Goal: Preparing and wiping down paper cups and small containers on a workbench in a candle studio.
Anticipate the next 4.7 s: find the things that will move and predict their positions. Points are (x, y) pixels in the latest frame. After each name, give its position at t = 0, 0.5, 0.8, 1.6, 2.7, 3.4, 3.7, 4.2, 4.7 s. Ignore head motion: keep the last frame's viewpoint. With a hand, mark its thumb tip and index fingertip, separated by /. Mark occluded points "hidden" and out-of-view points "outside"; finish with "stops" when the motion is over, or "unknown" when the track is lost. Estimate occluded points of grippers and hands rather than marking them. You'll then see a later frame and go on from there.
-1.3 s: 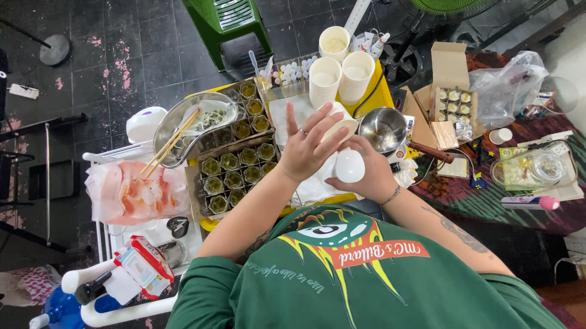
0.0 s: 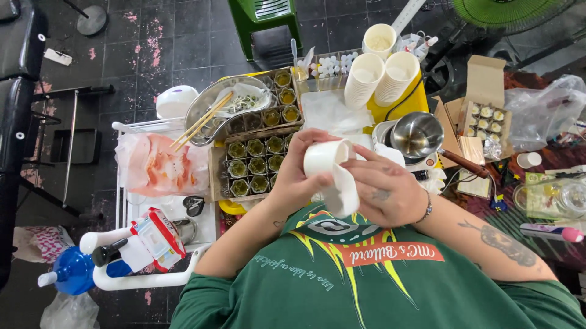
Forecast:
white paper cup: (325, 159) (338, 177) (330, 171) (332, 171) (312, 169) (302, 153) (290, 168) (275, 151) (287, 155)
white wiping tissue: (344, 191) (354, 172) (346, 180) (330, 197) (335, 187) (328, 161) (296, 202) (286, 179) (294, 184)
left hand: (330, 178)/(324, 136) (332, 162)/(345, 161) (328, 161)/(331, 152) (320, 149)/(339, 156) (313, 197)/(307, 154) (317, 185)/(288, 155) (273, 146)/(300, 152) (267, 175)/(267, 138) (280, 175)/(271, 140)
right hand: (358, 187)/(343, 180) (368, 190)/(350, 181) (356, 190)/(348, 184) (343, 199)/(333, 186) (326, 208)/(309, 176) (317, 172)/(307, 155) (309, 187)/(286, 179) (292, 188)/(279, 167) (304, 182)/(290, 174)

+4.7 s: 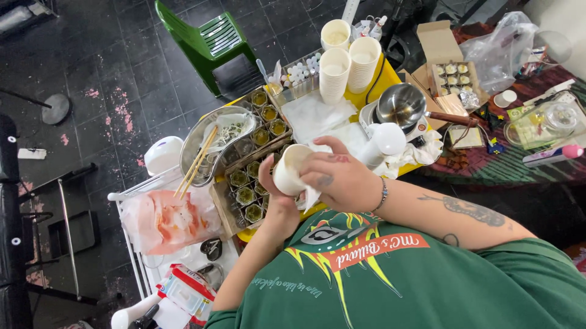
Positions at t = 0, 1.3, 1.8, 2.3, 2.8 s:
white paper cup: (292, 170) (297, 187) (305, 175) (348, 176) (331, 167)
white wiping tissue: (310, 195) (308, 216) (324, 184) (344, 144) (351, 179)
left hand: (292, 190)/(271, 161) (274, 163)/(307, 161) (315, 196)/(292, 161) (346, 194)/(334, 165) (356, 184)/(343, 159)
right hand: (318, 190)/(304, 186) (319, 190)/(295, 191) (320, 200)/(308, 188) (349, 160)/(343, 167) (360, 178)/(338, 168)

